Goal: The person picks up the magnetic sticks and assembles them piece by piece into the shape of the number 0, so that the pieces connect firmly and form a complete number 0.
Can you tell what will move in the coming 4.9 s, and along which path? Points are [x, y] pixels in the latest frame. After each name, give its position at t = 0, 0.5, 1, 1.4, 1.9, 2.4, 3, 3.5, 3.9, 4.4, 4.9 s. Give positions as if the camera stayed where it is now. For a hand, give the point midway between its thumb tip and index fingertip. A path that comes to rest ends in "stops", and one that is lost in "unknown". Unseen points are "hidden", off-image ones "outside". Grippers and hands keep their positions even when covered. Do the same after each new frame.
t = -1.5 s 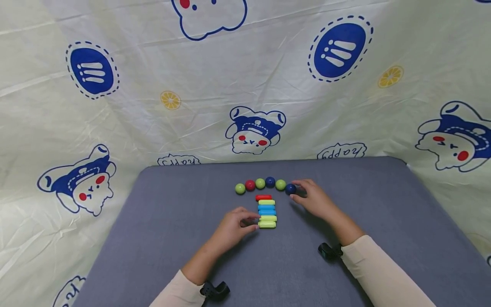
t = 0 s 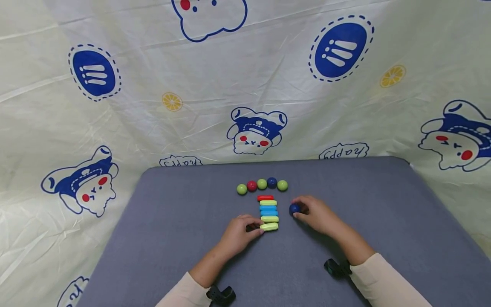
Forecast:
dark blue magnetic ball: [295, 209] [291, 221] [289, 226] [288, 227] stops
left hand: [272, 226] [273, 225] [273, 226] [274, 227] [273, 227] [272, 226] [271, 226] [269, 221] [254, 202] [249, 188] [252, 185]
right hand: [300, 208] [297, 219] [295, 224] [293, 224] stops

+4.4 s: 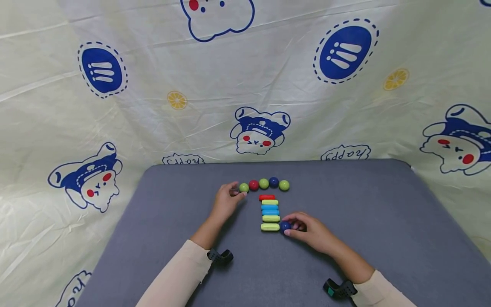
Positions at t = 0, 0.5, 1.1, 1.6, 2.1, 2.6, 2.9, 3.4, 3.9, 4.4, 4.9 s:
light green magnetic ball: [244, 188] [244, 188] [244, 195] [246, 209] [249, 220] [253, 225] [253, 226] stops
left hand: [251, 187] [254, 185] [254, 192] [255, 207] [258, 218] [262, 223] [263, 224] [264, 223] [264, 224] [266, 220] [273, 216]

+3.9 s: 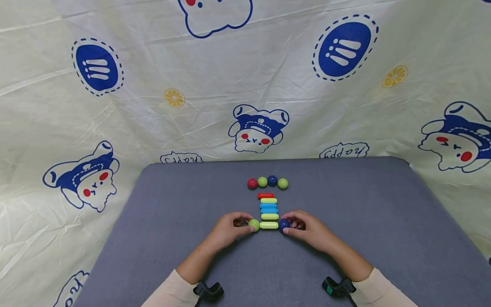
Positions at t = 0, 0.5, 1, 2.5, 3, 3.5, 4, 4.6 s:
light green magnetic stick: [270, 217] [270, 217] [270, 217] [270, 216] [270, 217] [269, 217] [260, 211] [243, 216]
left hand: [263, 222] [265, 219] [272, 215] [275, 215] [275, 215] [273, 216] [264, 210] [248, 214]

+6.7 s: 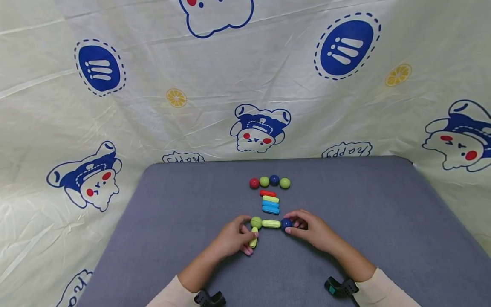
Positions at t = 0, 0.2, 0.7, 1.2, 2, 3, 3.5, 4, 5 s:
red magnetic ball: [255, 183] [255, 183] [255, 183] [255, 183] [255, 183] [254, 183] [250, 187] [243, 200] [242, 241]
left hand: [265, 224] [266, 224] [264, 221] [258, 211] [256, 184] [264, 181] [260, 185] [253, 199] [252, 239]

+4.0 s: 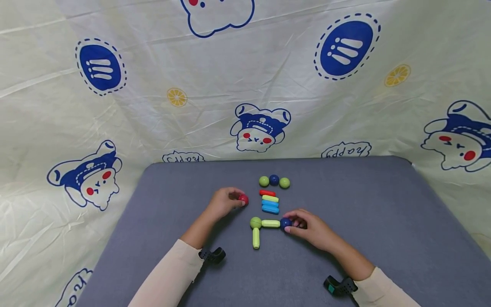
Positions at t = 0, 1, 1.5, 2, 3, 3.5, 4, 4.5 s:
red magnetic ball: [243, 200] [242, 240] [249, 255] [254, 253] stops
left hand: [253, 198] [252, 238] [259, 252] [264, 251] [266, 252] [262, 245] [259, 219] [267, 206]

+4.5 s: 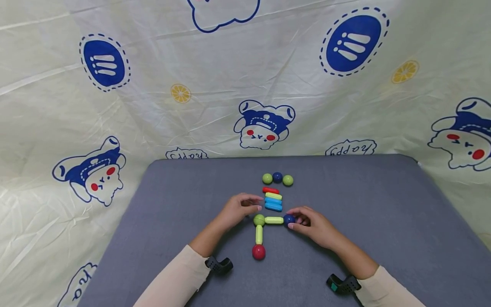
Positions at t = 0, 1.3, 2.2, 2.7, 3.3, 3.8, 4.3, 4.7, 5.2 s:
light green magnetic stick: [275, 220] [275, 220] [275, 220] [275, 220] [275, 220] [275, 215] [275, 210] stops
light green magnetic ball: [259, 220] [259, 220] [259, 220] [259, 220] [259, 220] [261, 214] [261, 209] stops
light green magnetic stick: [259, 235] [259, 235] [259, 235] [259, 235] [259, 235] [260, 228] [260, 223] stops
red magnetic ball: [259, 252] [259, 252] [259, 252] [259, 252] [259, 252] [259, 244] [259, 239] stops
light blue magnetic stick: [274, 206] [273, 208] [254, 206] [242, 217] [243, 229] [244, 237] [252, 252] [258, 255] [260, 257]
left hand: [270, 203] [279, 207] [262, 204] [250, 216] [251, 230] [255, 239] [261, 255] [267, 257] [271, 258]

